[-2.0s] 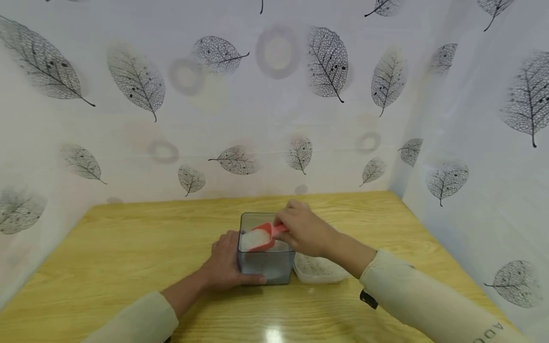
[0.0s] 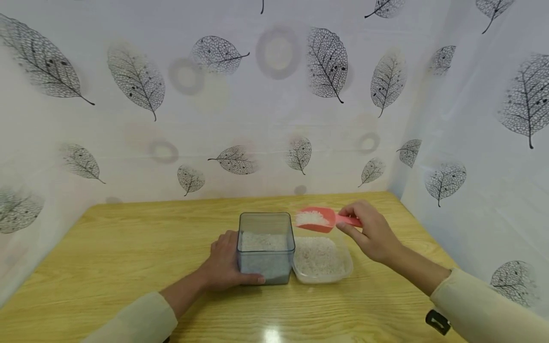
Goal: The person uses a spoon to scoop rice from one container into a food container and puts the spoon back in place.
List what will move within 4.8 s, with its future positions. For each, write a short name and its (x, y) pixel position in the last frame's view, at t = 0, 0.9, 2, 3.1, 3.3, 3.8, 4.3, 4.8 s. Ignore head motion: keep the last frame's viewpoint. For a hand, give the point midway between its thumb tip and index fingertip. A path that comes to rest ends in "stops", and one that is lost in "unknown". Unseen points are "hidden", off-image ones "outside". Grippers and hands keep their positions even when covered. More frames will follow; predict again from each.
red plastic scoop: (323, 220) (348, 230) (330, 211) (275, 232) (273, 234) (267, 240) (263, 242) (261, 242)
right hand: (339, 222) (361, 234) (346, 216) (283, 225) (279, 227) (278, 235) (268, 241) (264, 242)

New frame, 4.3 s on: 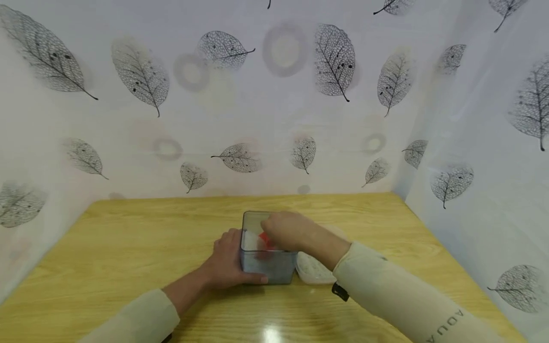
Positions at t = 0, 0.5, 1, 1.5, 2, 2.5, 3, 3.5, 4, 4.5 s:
red plastic scoop: (266, 241) (264, 241) (263, 241) (262, 240) (260, 238) (262, 235) (266, 234) (270, 227) (277, 222) (299, 214)
right hand: (271, 241) (268, 241) (266, 245) (264, 241) (266, 232) (268, 230) (276, 231) (282, 224) (292, 220) (317, 213)

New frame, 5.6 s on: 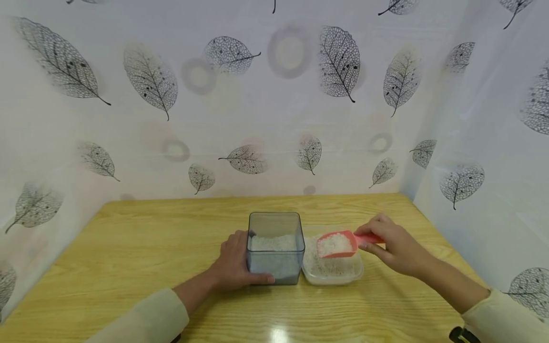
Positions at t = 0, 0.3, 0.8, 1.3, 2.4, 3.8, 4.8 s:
red plastic scoop: (342, 244) (340, 253) (342, 255) (349, 254) (339, 223) (290, 241) (290, 254)
right hand: (358, 242) (355, 251) (353, 251) (359, 249) (355, 219) (286, 218) (287, 240)

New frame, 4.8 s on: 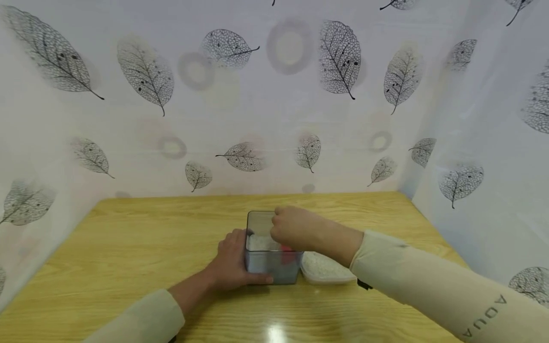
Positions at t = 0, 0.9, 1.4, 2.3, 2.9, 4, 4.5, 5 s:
red plastic scoop: (288, 253) (281, 251) (279, 249) (270, 240) (268, 234) (280, 224) (309, 207) (346, 211)
right hand: (285, 239) (277, 242) (274, 241) (275, 233) (277, 232) (298, 222) (331, 205) (364, 211)

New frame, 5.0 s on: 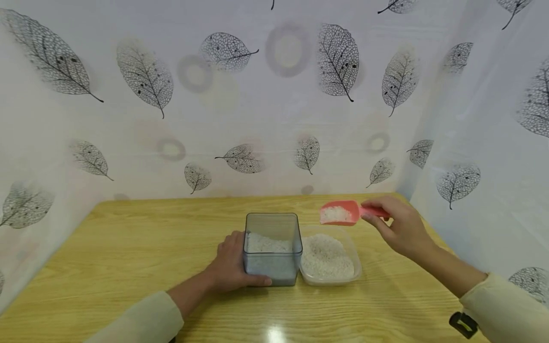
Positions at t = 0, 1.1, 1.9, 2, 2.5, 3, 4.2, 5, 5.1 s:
red plastic scoop: (345, 212) (352, 225) (297, 224) (291, 229) (276, 236) (273, 244) (269, 243) (268, 238) (268, 237)
right hand: (363, 213) (365, 224) (312, 218) (303, 222) (284, 232) (282, 243) (274, 243) (277, 231) (277, 230)

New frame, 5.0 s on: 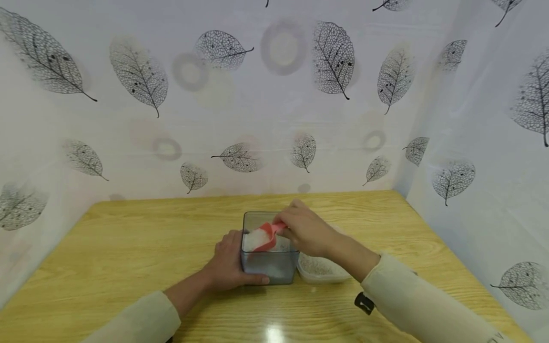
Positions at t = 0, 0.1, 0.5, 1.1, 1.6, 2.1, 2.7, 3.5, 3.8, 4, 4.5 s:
red plastic scoop: (265, 236) (265, 236) (266, 233) (272, 227) (283, 217) (309, 209) (334, 218) (340, 224) (339, 211) (327, 202) (285, 221)
right hand: (273, 230) (274, 228) (277, 227) (286, 222) (298, 215) (327, 207) (349, 217) (355, 216) (351, 205) (340, 198) (299, 213)

